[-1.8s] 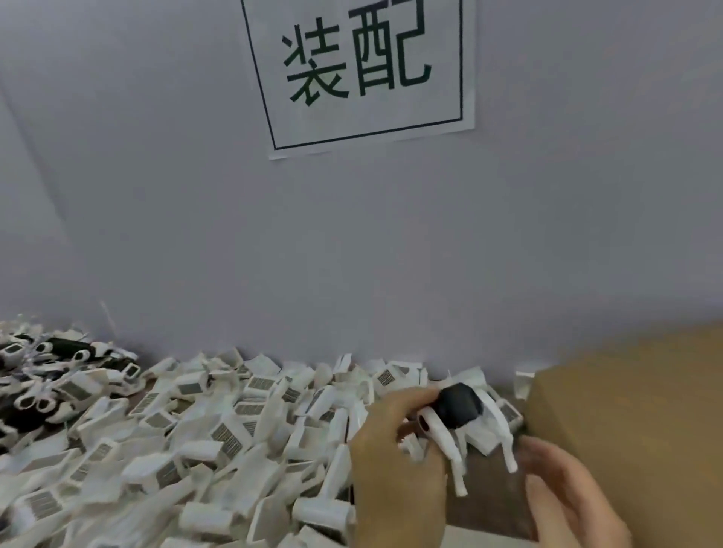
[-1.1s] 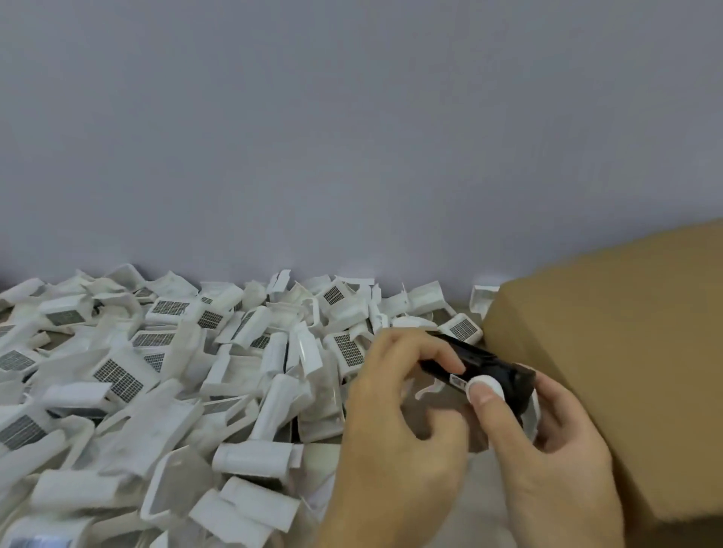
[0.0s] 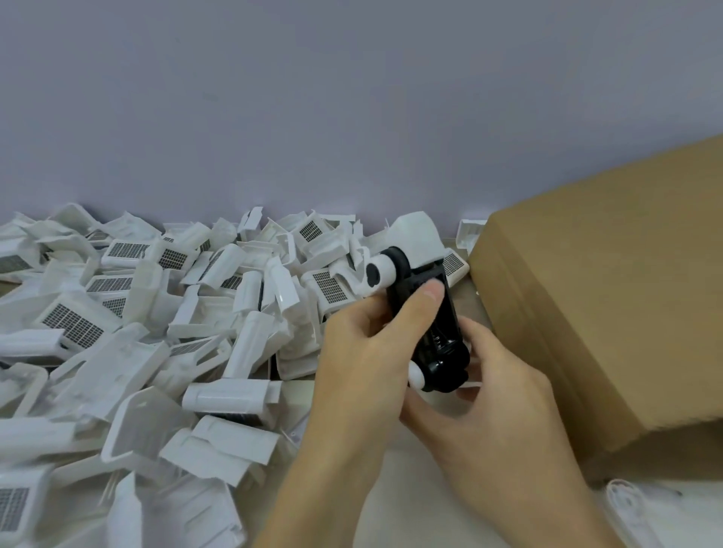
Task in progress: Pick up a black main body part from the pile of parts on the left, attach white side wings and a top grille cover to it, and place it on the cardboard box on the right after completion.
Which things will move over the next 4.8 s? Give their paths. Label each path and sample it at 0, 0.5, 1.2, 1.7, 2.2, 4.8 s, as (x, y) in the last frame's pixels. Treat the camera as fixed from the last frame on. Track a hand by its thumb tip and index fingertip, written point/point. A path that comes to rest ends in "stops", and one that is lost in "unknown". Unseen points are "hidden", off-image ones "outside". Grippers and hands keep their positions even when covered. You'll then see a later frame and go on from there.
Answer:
black and white robot dog body: (425, 311) (428, 301) (484, 337) (489, 335) (369, 274) hidden
left hand: (443, 292)/(457, 303) (454, 292)/(461, 296) (470, 358)/(497, 332) (468, 356)/(493, 328) (346, 248)/(382, 242) unknown
right hand: (377, 397)/(403, 329) (386, 398)/(410, 330) (461, 314)/(485, 279) unknown

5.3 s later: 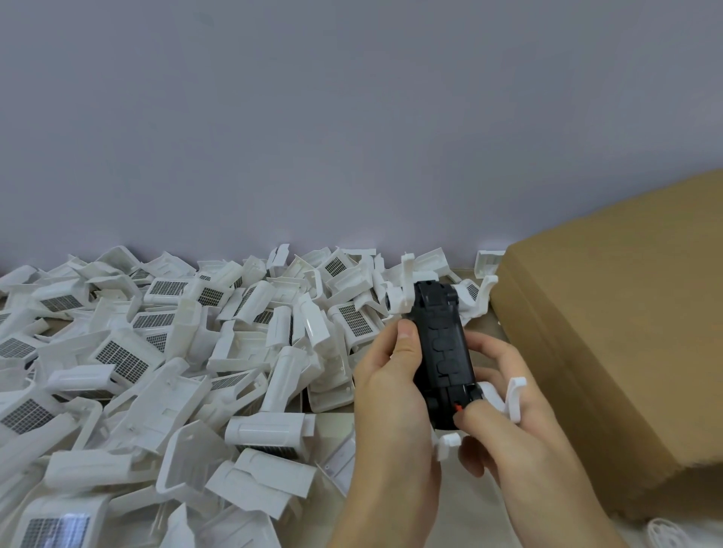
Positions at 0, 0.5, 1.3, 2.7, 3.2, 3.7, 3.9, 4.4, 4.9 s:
black and white robot dog body: hidden (434, 352) (445, 325) hidden (516, 354) (438, 335) (434, 331) (456, 317) (437, 322)
white grille cover: (340, 463) (340, 463) (340, 463) (340, 463) (416, 390) (481, 327) (517, 343) (499, 365) (478, 341)

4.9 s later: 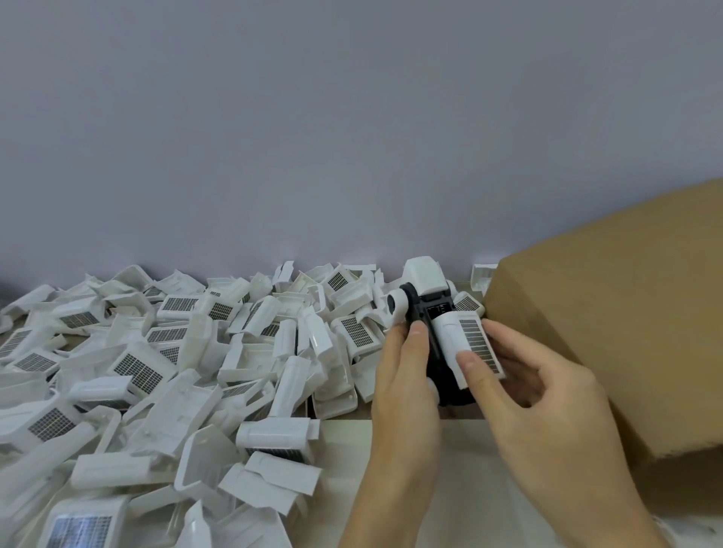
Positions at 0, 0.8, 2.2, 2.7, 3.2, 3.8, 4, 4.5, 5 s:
black and white robot dog body: (432, 330) (458, 332) (476, 358) (488, 362) (478, 354) (468, 346) (454, 338) (483, 337) (458, 376)
white grille cover: (469, 347) (476, 343) (475, 366) (489, 367) (478, 356) (466, 344) (455, 336) (483, 322) (472, 350)
left hand: (423, 322)/(452, 306) (464, 330)/(487, 317) (471, 319)/(492, 364) (479, 318)/(508, 379) (463, 334)/(501, 350) (459, 340)/(484, 335) (456, 336)/(478, 329) (394, 314)/(429, 334) (398, 323)/(413, 305)
right hand: (467, 353)/(466, 312) (469, 349)/(475, 310) (495, 340)/(447, 341) (501, 343)/(453, 351) (490, 345)/(458, 341) (470, 355)/(450, 339) (474, 346)/(466, 332) (498, 342)/(503, 331) (502, 341)/(444, 386)

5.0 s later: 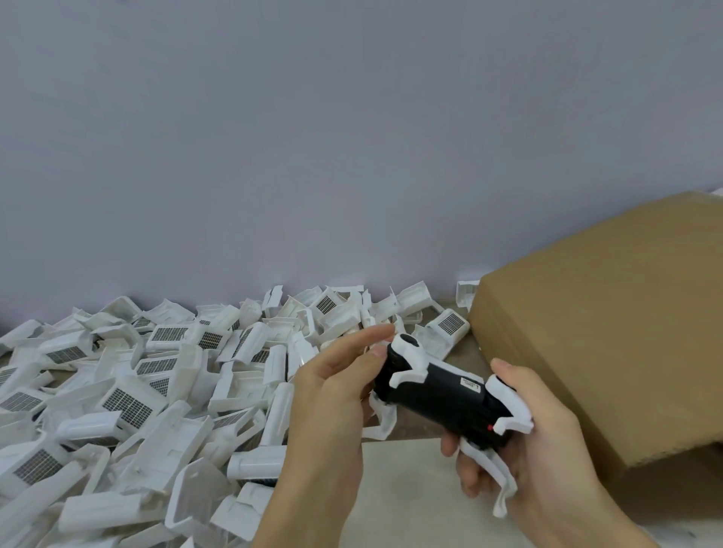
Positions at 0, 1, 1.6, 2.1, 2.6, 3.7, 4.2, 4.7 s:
black and white robot dog body: (443, 395) (424, 388) (445, 371) (418, 396) (411, 444) hidden hidden hidden
white grille cover: (454, 369) (410, 386) (453, 356) hidden hidden hidden hidden hidden
left hand: (383, 346)/(396, 328) (363, 341)/(377, 327) (382, 339)/(389, 338) (383, 358)/(387, 313) (388, 339)/(403, 340) unknown
right hand: (483, 359)/(430, 406) (446, 430)/(424, 371) (467, 364)/(492, 334) (444, 383)/(399, 428) (414, 469)/(402, 448) unknown

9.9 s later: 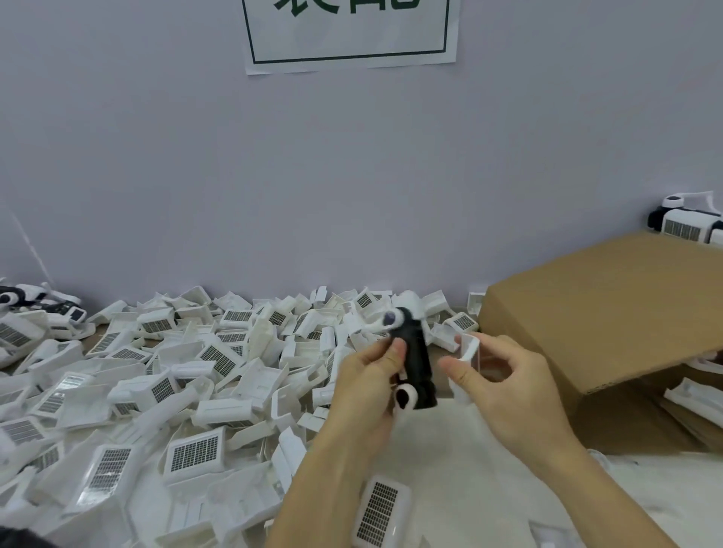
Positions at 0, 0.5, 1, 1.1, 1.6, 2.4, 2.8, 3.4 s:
black and white robot dog body: (411, 353) (397, 338) (384, 331) (385, 331) (428, 346) (463, 359) (457, 355) (374, 346)
white grille cover: (464, 366) (473, 384) (453, 407) (449, 415) (454, 414) (463, 412) stops
left hand: (407, 346)/(420, 340) (376, 333)/(407, 326) (371, 322)/(379, 318) (371, 322)/(375, 318) (410, 335)/(414, 325) (453, 378)/(474, 357) (449, 370)/(460, 365) (377, 307)/(393, 326)
right hand: (442, 353)/(444, 342) (478, 341)/(468, 382) (417, 420)/(433, 395) (414, 429)/(424, 399) (407, 388)/(418, 340) (449, 348)/(465, 325) (447, 351)/(462, 309) (459, 355)/(445, 340)

